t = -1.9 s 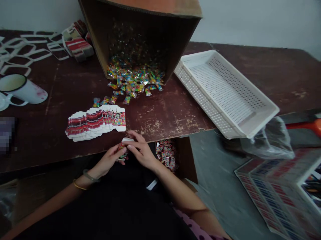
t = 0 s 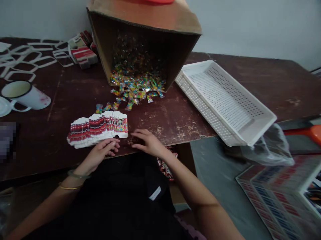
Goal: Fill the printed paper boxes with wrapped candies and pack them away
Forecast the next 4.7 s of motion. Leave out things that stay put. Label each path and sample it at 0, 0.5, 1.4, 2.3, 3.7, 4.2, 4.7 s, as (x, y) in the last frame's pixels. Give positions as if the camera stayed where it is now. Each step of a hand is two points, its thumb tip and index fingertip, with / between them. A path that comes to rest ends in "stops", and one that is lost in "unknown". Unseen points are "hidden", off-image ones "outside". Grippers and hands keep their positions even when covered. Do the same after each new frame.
printed paper candy box: (121, 125) (114, 148) (125, 162) (131, 175) (122, 188) (108, 157) (123, 145)
left hand: (119, 143)/(122, 143) (119, 148)/(122, 144) (134, 162)/(131, 160) (129, 172)/(126, 158) (124, 185)/(129, 163) (108, 160)/(114, 152) (123, 139)/(130, 144)
right hand: (136, 146)/(132, 136) (122, 159)/(118, 155) (126, 156)/(126, 151) (140, 164)/(137, 165) (131, 161)/(126, 161) (155, 114)/(157, 107) (157, 115)/(159, 107)

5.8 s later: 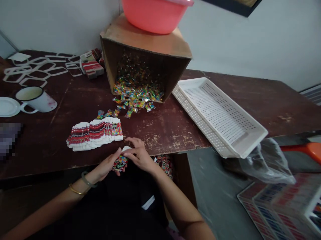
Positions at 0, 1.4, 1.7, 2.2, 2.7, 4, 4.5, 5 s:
printed paper candy box: (116, 129) (116, 129) (115, 126) (120, 155) (127, 164) (104, 191) (101, 192) (116, 170)
left hand: (122, 149)/(128, 160) (125, 151)/(128, 146) (109, 145)/(111, 144) (127, 156)/(126, 155) (131, 160)/(128, 165) (105, 195)/(114, 181) (105, 192)/(114, 181) unknown
right hand: (125, 154)/(122, 154) (150, 154)/(148, 153) (118, 137)/(116, 133) (122, 152)/(121, 146) (131, 159)/(130, 152) (108, 187)/(100, 184) (104, 198)/(97, 192) (145, 117)/(145, 111)

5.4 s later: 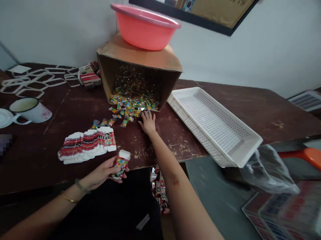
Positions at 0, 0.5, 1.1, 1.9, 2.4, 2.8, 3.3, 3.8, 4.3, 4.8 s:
printed paper candy box: (119, 167) (115, 162) (113, 174) (112, 170) (111, 170) (117, 174) hidden hidden hidden hidden
printed paper candy box: (109, 139) (109, 139) (109, 139) (109, 139) (109, 139) (109, 139) (106, 137) (112, 168) (112, 177) (112, 206)
wrapped candy: (145, 112) (131, 169) (117, 164) hidden hidden hidden hidden hidden hidden hidden
left hand: (120, 167)/(124, 161) (114, 154)/(121, 161) (115, 162)/(120, 174) (113, 160)/(120, 167) (114, 162)/(120, 165) (122, 171)/(128, 169) (102, 155)/(105, 156) (117, 167)/(117, 167) (119, 182)/(115, 181) (114, 197)/(113, 194)
right hand: (139, 123)/(140, 115) (133, 171)/(131, 164) (120, 165)/(116, 158) (121, 163)/(118, 156) (117, 162)/(112, 160) (123, 171)/(120, 163) (111, 151)/(109, 144) (110, 162)/(113, 156) (117, 174)/(116, 172) (119, 195)/(116, 190)

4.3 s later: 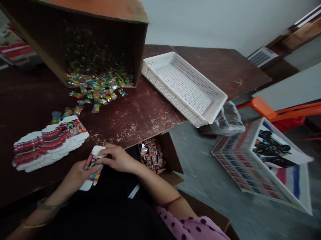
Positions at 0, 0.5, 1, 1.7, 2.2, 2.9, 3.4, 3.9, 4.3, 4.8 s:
printed paper candy box: (93, 168) (98, 194) (82, 206) (84, 203) (86, 181) (87, 153) (89, 163) (85, 164) (82, 168) (84, 165)
wrapped candy: hidden hidden hidden hidden (106, 101) (113, 159) (97, 152) hidden hidden hidden
left hand: (103, 170)/(99, 170) (100, 185)/(99, 182) (83, 197)/(93, 178) (84, 198)/(91, 176) unknown
right hand: (97, 164)/(96, 163) (104, 182)/(102, 178) (81, 194)/(79, 198) (86, 191)/(82, 192) (107, 109)/(105, 107) (114, 159)/(108, 155) (97, 148)/(99, 147) (95, 158)/(93, 148) (94, 162)/(89, 156) (92, 155)/(88, 152)

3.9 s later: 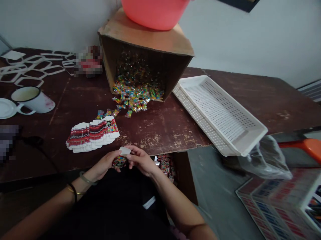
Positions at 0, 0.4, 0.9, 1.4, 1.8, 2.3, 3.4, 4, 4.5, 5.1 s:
printed paper candy box: hidden hidden hidden hidden hidden hidden hidden (115, 138) (120, 136) (131, 148)
fanned stack of flat printed boxes: (93, 134) (93, 134) (93, 134) (93, 134) (91, 135) (94, 132) (131, 138) (139, 134) (142, 132) (143, 131)
left hand: (122, 151)/(128, 155) (121, 155)/(126, 156) (123, 156)/(128, 153) (128, 158)/(132, 154) (111, 152)/(114, 152) (93, 137)/(93, 132) (85, 143)/(86, 135) (119, 141)/(110, 129) (114, 146)/(115, 136) (137, 147)/(140, 141)
right hand: (127, 156)/(125, 147) (127, 160)/(122, 153) (126, 153)/(122, 150) (155, 154)/(151, 152) (114, 135)/(109, 129) (107, 127)/(110, 122) (94, 152)/(93, 138) (137, 141)/(138, 128) (167, 122)/(170, 121) (149, 140)/(147, 138)

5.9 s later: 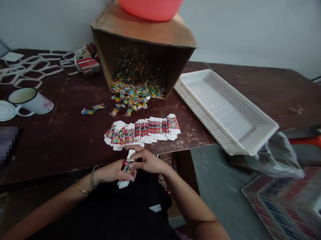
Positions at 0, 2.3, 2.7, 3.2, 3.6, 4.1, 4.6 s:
printed paper candy box: (127, 169) (102, 169) (117, 145) (119, 156) (119, 162) (118, 167) (121, 167)
wrapped candy: hidden (127, 114) (116, 132) hidden hidden hidden hidden
left hand: (134, 175)/(133, 173) (102, 167)/(107, 163) (116, 147)/(120, 136) (122, 158)/(124, 150) (121, 164)/(123, 154) (117, 161)/(124, 159) (121, 164)/(128, 159)
right hand: (128, 167)/(128, 166) (128, 114)/(127, 108) (118, 127)/(119, 126) (120, 147)/(121, 149) (122, 154)/(122, 154) (122, 162)/(120, 156) (124, 159)/(121, 155)

